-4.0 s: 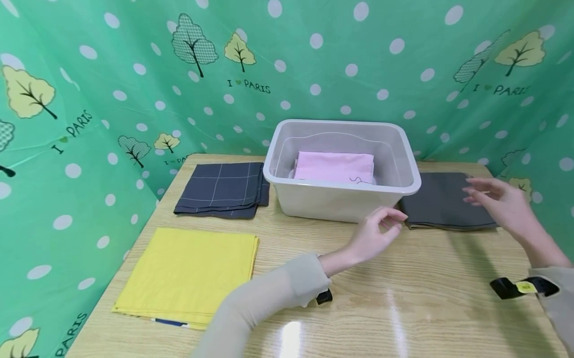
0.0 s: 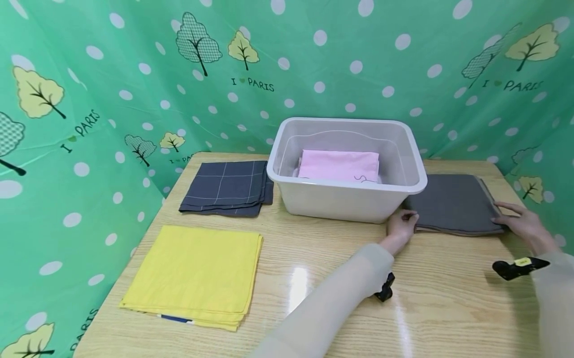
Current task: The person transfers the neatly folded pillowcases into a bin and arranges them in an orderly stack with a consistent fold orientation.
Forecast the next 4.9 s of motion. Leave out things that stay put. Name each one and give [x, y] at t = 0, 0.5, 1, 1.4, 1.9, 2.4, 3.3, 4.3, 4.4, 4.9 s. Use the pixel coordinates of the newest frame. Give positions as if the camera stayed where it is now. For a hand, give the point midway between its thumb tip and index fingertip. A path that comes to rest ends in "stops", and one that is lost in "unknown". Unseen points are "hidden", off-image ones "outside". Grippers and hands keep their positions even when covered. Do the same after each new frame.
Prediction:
plain dark gray folded pillowcase: [451, 203] [451, 209] [452, 215] [457, 222] [465, 234] [471, 241] [478, 257] [446, 255] [442, 254] [422, 247]
left hand: [417, 216] [417, 223] [419, 224] [420, 226] [427, 234] [428, 241] [431, 262] [387, 262] [383, 262] [364, 255]

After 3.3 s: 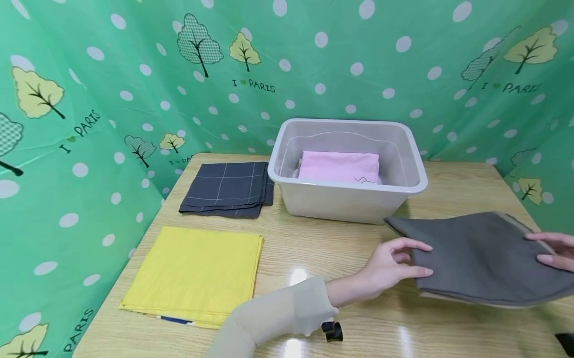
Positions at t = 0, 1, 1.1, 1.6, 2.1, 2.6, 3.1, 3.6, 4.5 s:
plain dark gray folded pillowcase: [478, 258] [447, 256] [443, 255] [424, 247] [410, 239] [394, 217] [383, 200] [370, 183] [358, 154]
left hand: [432, 262] [389, 262] [385, 262] [366, 255] [352, 252] [337, 229] [327, 209] [318, 187] [311, 152]
right hand: [530, 244] [507, 254] [502, 253] [487, 246] [476, 241] [457, 219] [440, 200] [423, 181] [405, 148]

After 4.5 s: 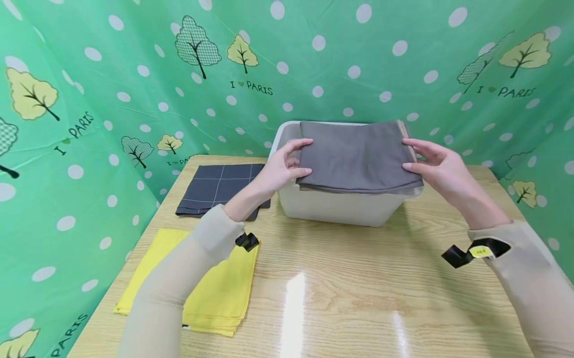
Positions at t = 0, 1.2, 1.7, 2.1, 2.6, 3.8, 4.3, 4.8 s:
plain dark gray folded pillowcase: [356, 156] [350, 150] [348, 153] [344, 161] [340, 170] stops
left hand: [309, 154] [306, 145] [306, 148] [303, 148] [291, 151] [249, 173] [227, 189] [203, 203]
right hand: [402, 150] [391, 145] [388, 147] [388, 151] [382, 160] [335, 191] [310, 208] [287, 228]

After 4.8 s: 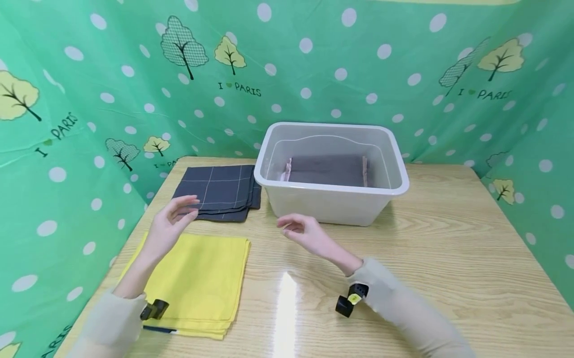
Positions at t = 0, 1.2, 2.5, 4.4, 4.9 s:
yellow folded pillowcase: [186, 281] [186, 281] [177, 290] [189, 289] [197, 284]
left hand: [191, 205] [141, 248] [128, 260] unknown
right hand: [276, 229] [252, 254] [233, 269] [225, 273] [233, 265]

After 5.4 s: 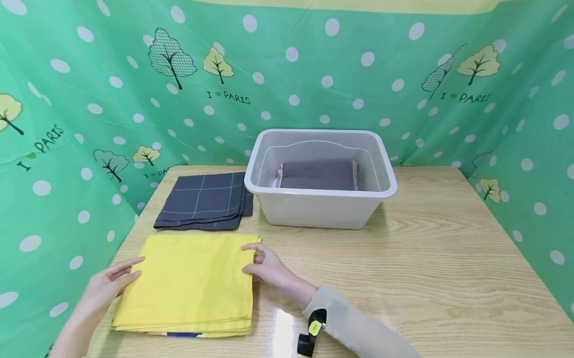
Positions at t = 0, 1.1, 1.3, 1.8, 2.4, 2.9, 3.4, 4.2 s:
yellow folded pillowcase: [192, 282] [223, 267] [230, 266] [248, 262] [269, 258] [287, 257] [301, 256] [317, 253]
left hand: [137, 264] [161, 252] [168, 251] [186, 246] [209, 237] [226, 235] [235, 233] [240, 230]
right hand: [237, 261] [269, 244] [276, 243] [292, 239] [314, 234] [334, 232] [351, 230] [376, 224]

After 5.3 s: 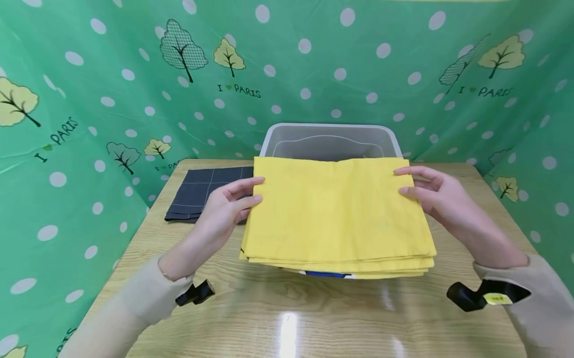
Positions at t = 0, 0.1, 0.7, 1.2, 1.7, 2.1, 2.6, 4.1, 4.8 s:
yellow folded pillowcase: [335, 213] [336, 209] [337, 187] [336, 174] [336, 162] [337, 155] [335, 150] [332, 153] [326, 169]
left hand: [258, 188] [259, 183] [266, 158] [269, 144] [273, 133] [275, 129] [274, 127] [274, 135] [269, 132]
right hand: [395, 182] [395, 177] [395, 154] [392, 141] [389, 130] [388, 126] [387, 122] [382, 133] [384, 133]

